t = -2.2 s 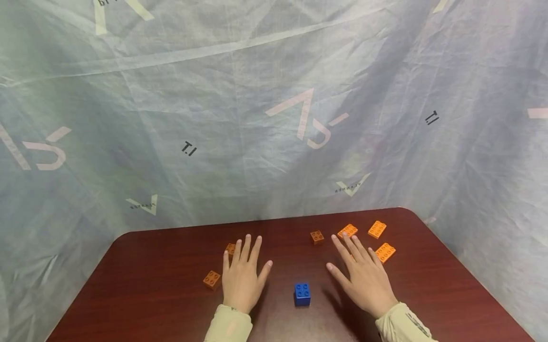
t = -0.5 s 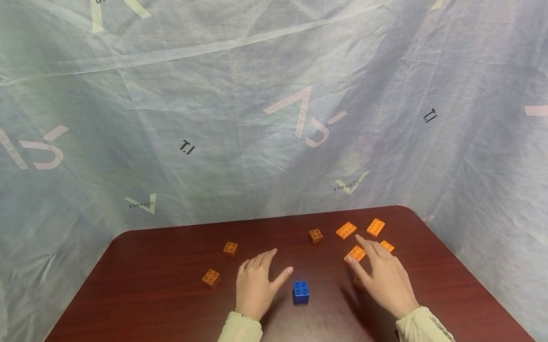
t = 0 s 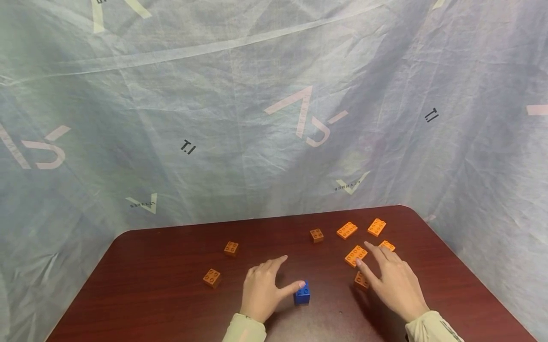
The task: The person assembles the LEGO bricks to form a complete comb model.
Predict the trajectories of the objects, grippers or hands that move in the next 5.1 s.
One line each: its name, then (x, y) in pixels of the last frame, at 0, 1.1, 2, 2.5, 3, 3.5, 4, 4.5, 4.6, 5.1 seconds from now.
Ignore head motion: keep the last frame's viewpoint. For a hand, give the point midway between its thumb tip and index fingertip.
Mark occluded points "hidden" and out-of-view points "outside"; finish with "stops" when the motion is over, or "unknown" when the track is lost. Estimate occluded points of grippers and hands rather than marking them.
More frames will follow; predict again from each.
brown square brick: (361, 279) (361, 279) (361, 279) (362, 279) (361, 279) (358, 273) (347, 266) (334, 262) (331, 262) (320, 268)
left hand: (296, 270) (303, 292) (296, 295) stops
right hand: (362, 253) (359, 267) (357, 278) (360, 284) (360, 285) (357, 279) (344, 269) (332, 265) (328, 265) (316, 271)

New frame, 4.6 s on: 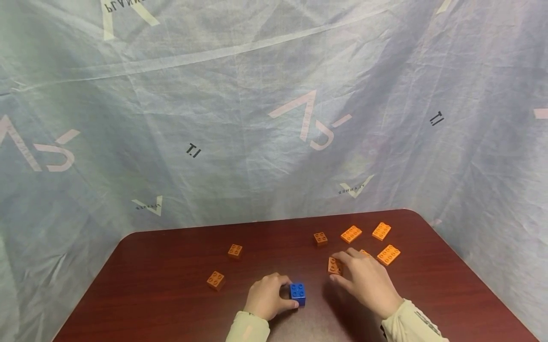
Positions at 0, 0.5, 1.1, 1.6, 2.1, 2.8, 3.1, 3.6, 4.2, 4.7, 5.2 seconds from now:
brown square brick: (335, 266) (323, 272) (309, 279) (302, 285) (298, 287) stops
right hand: (332, 269) (320, 275) (305, 282) (298, 289) (295, 291) (297, 293) (297, 294) (295, 292) (295, 294) (293, 293) (304, 286)

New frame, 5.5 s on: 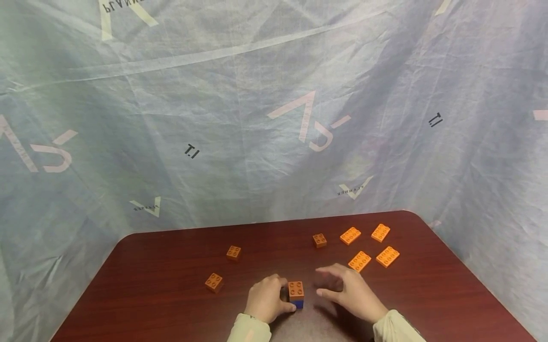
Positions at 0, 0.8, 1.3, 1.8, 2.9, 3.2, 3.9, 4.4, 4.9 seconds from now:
right hand: (316, 282) (352, 267) (364, 261) (367, 259) (363, 261) (362, 266) (360, 268) (357, 268) (354, 267)

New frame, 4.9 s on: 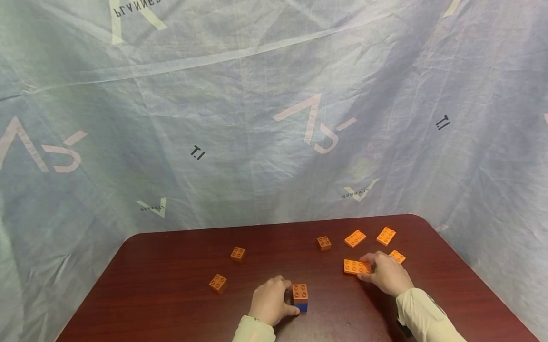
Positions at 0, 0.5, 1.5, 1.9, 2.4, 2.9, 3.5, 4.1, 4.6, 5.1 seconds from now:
flat orange rectangular plate: (357, 267) (349, 265) (325, 268) (318, 275) (309, 283) (307, 287) stops
right hand: (359, 270) (351, 269) (326, 272) (319, 277) (311, 286) (305, 289) stops

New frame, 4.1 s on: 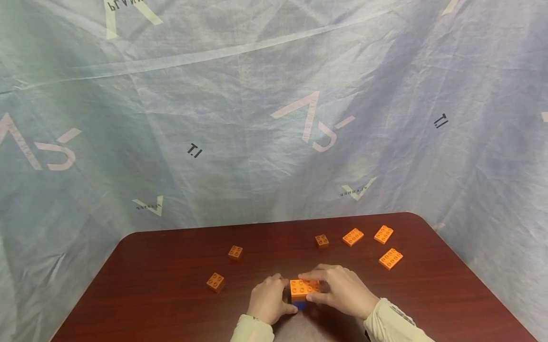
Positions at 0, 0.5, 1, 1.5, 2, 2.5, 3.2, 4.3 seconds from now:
right hand: (302, 289) (304, 290) (303, 290) (302, 287) (303, 285) (308, 283) (331, 268) (332, 250)

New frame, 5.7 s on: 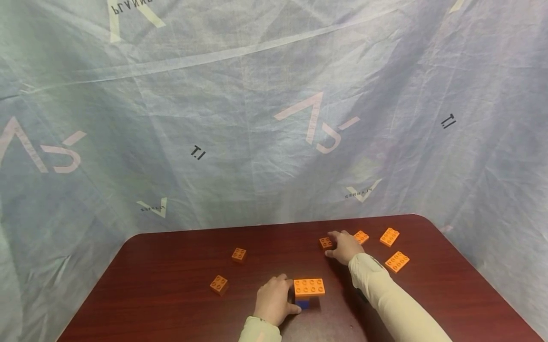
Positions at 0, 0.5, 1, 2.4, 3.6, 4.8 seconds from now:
brown square brick: (326, 243) (325, 244) (326, 245) (315, 251) (304, 278) (302, 283)
right hand: (328, 245) (327, 246) (326, 248) (314, 254) (301, 279) (300, 287)

